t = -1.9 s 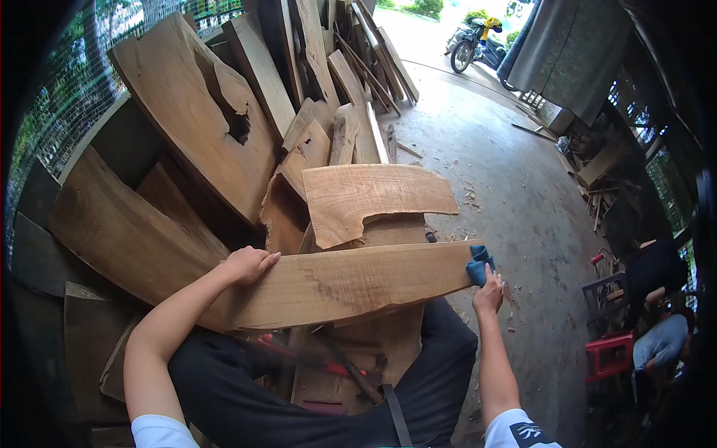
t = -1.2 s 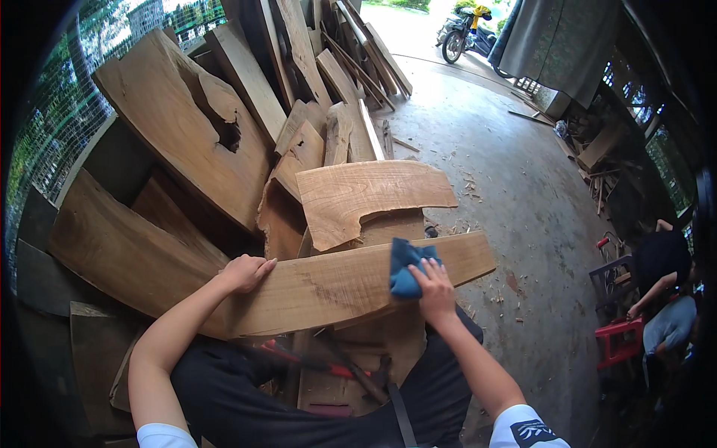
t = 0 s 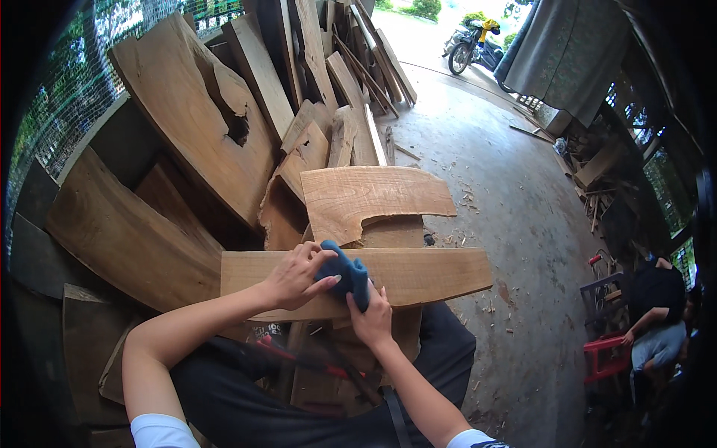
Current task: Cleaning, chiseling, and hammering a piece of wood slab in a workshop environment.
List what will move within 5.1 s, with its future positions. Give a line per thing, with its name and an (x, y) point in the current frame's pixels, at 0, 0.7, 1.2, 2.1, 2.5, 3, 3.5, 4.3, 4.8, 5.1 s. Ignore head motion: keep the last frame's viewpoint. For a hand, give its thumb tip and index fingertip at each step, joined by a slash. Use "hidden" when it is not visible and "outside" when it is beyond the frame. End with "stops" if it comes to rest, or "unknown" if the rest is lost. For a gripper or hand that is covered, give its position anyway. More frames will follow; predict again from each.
blue cloth: (344, 274) (262, 242) (270, 235) (232, 238) (291, 251) (300, 277) (263, 249) (323, 276) (274, 246) (313, 252)
left hand: (336, 281)/(333, 254) (259, 257)/(263, 225) (277, 246)/(287, 226) (253, 251)/(250, 226) (295, 270)/(309, 252) (311, 303)/(322, 277) (280, 265)/(277, 243) (331, 304)/(341, 279) (293, 264)/(288, 241) (320, 274)/(330, 253)
right hand: (349, 295)/(361, 279) (360, 275)/(370, 253) stops

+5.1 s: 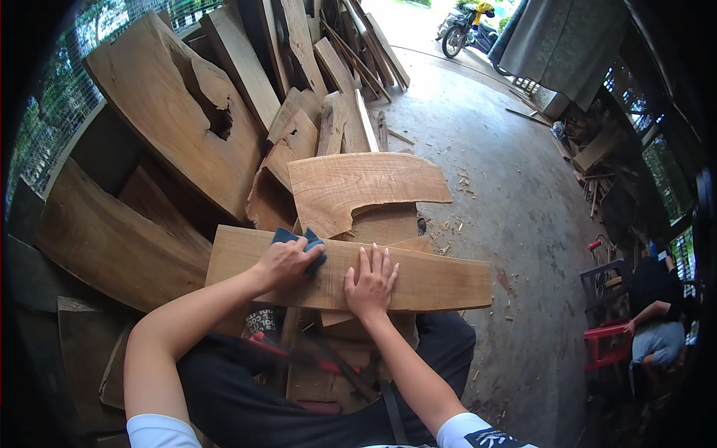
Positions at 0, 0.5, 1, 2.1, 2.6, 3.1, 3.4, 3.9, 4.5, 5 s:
long tapered wooden plank: (345, 273) (347, 274) (346, 274) (355, 275) (360, 275) (364, 274) (366, 276) (355, 276) (346, 276) (348, 276)
blue cloth: (300, 246) (307, 268) (290, 264) (217, 252) (241, 250) (273, 251) (298, 261) (270, 246) (288, 264) (226, 259)
left hand: (309, 269)/(319, 247) (318, 296)/(331, 268) (302, 291)/(309, 262) (232, 263)/(225, 239) (254, 259)/(242, 238) (284, 261)/(276, 239) (315, 272)/(306, 249) (291, 252)/(279, 231) (310, 274)/(300, 250) (246, 265)/(233, 244)

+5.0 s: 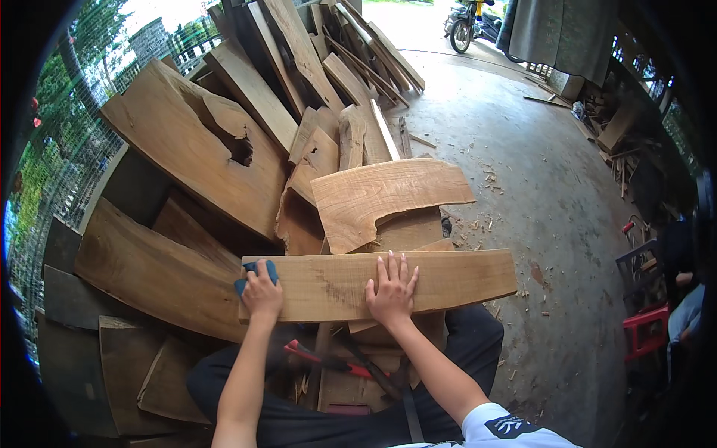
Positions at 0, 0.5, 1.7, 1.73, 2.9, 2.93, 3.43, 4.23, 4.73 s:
blue cloth: (258, 276) (252, 287) (518, 275) (515, 274) (541, 240) (536, 236) (509, 227) (485, 253) (521, 245)
left hand: (276, 280)/(263, 262) (268, 293)/(255, 274) (245, 292)/(232, 279) (246, 293)/(233, 280) (208, 260)/(224, 275) (211, 257)/(218, 269) (247, 275)/(246, 291) (310, 282)/(297, 265) (315, 284)/(304, 269)

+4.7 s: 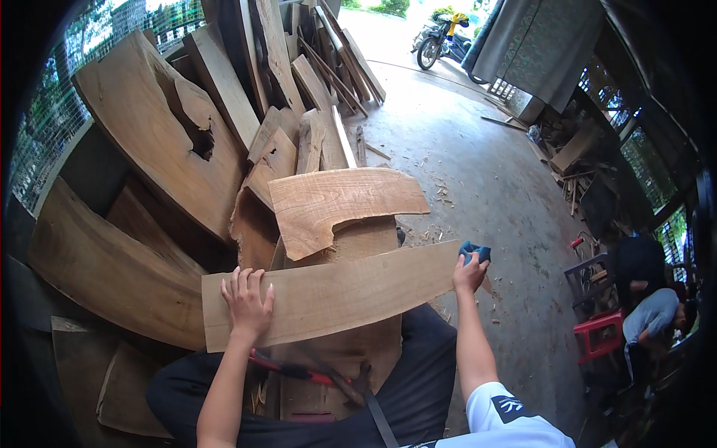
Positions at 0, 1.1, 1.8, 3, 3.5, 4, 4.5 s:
blue cloth: (475, 254) (382, 288) (385, 283) (303, 319) (375, 255) (439, 243) (363, 261)
right hand: (459, 256)/(467, 255) (383, 308)/(388, 297) (392, 303)/(394, 291) (313, 341)/(310, 327) (365, 272)/(372, 263) (421, 254)/(429, 248) (359, 287)/(363, 275)

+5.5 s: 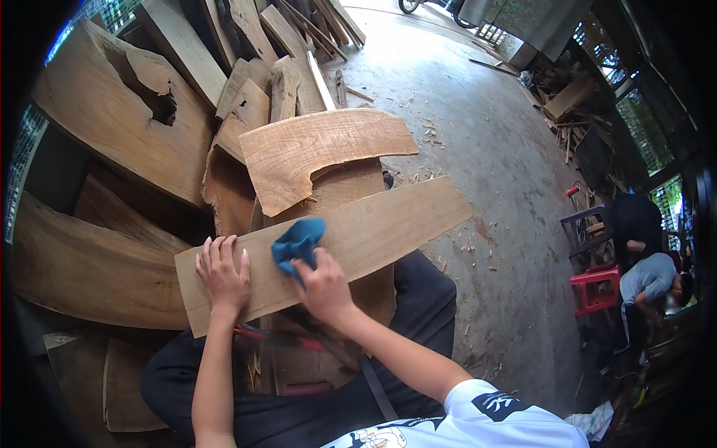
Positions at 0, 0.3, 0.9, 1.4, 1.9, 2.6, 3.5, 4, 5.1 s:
long tapered wooden plank: (327, 246) (326, 251) (325, 250) (324, 249) (322, 249) (318, 250) (317, 252) (325, 249) (313, 253)
blue cloth: (298, 245) (381, 192) (396, 186) (302, 247) (356, 215) (430, 191) (324, 228) (292, 253) (245, 249)
right hand: (300, 273)/(301, 258) (368, 217)/(371, 206) (381, 207)/(385, 195) (314, 276)/(304, 254) (344, 242)/(349, 224) (412, 206)/(421, 195) (319, 257)/(321, 235) (291, 303)/(293, 278) (344, 230)/(347, 209)

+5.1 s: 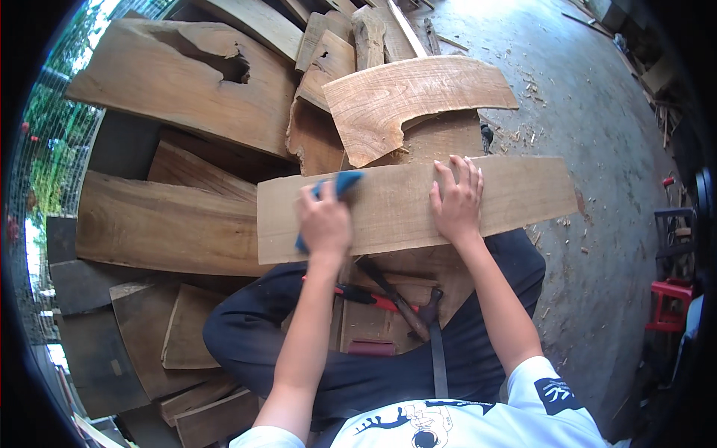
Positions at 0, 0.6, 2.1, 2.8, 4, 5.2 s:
long tapered wooden plank: (403, 207) (393, 205) (419, 231) stops
blue cloth: (332, 199) (253, 203) (396, 324) stops
notched curved wood slab: (412, 92) (412, 92) (408, 85) (409, 188) hidden (392, 188)
wide chisel with brown handle: (397, 300) (397, 300) (397, 300) hidden hidden (422, 257)
left hand: (337, 203)/(327, 187) (256, 203)/(246, 192) (323, 97)/(315, 111) (289, 206)/(244, 181) unknown
right hand: (437, 186)/(441, 163) (439, 184)/(443, 162) (532, 87)/(539, 102) (552, 189)/(574, 169) (396, 294)/(410, 279) (460, 301)/(459, 268)

